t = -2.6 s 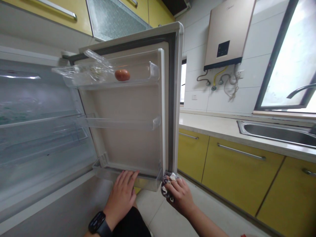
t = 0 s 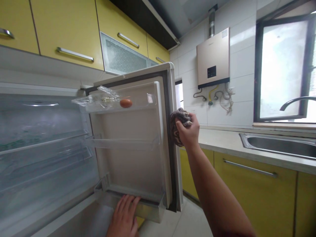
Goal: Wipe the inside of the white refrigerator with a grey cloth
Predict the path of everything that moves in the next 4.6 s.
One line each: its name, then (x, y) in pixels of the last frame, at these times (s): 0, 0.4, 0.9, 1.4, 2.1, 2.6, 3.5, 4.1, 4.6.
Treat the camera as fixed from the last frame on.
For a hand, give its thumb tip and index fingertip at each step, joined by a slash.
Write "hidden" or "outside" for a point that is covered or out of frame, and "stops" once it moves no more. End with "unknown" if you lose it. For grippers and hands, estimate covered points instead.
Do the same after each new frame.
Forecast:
grey patterned cloth: (180, 125) (176, 90) (174, 74) (176, 82) (177, 94) (177, 99) (179, 118) (180, 139) (182, 155)
right hand: (177, 120)/(182, 115) (172, 82)/(179, 78) (172, 64)/(177, 59) (173, 75)/(178, 71) (174, 90)/(179, 86) (174, 95)/(179, 90) (176, 117)/(181, 111) (178, 140)/(182, 133) (179, 159)/(184, 150)

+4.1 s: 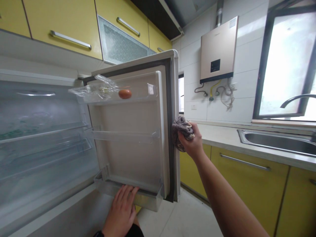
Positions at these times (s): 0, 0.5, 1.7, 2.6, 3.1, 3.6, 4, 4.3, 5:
grey patterned cloth: (182, 132) (182, 148) (182, 177) (181, 191) (182, 183) (182, 133) (180, 92) (178, 62) (166, 51)
right hand: (179, 133)/(184, 126) (180, 151)/(184, 143) (179, 182)/(183, 172) (178, 197)/(182, 186) (179, 186)/(183, 176) (178, 131)/(183, 124) (176, 84)/(182, 80) (175, 52)/(179, 46) (165, 64)/(161, 47)

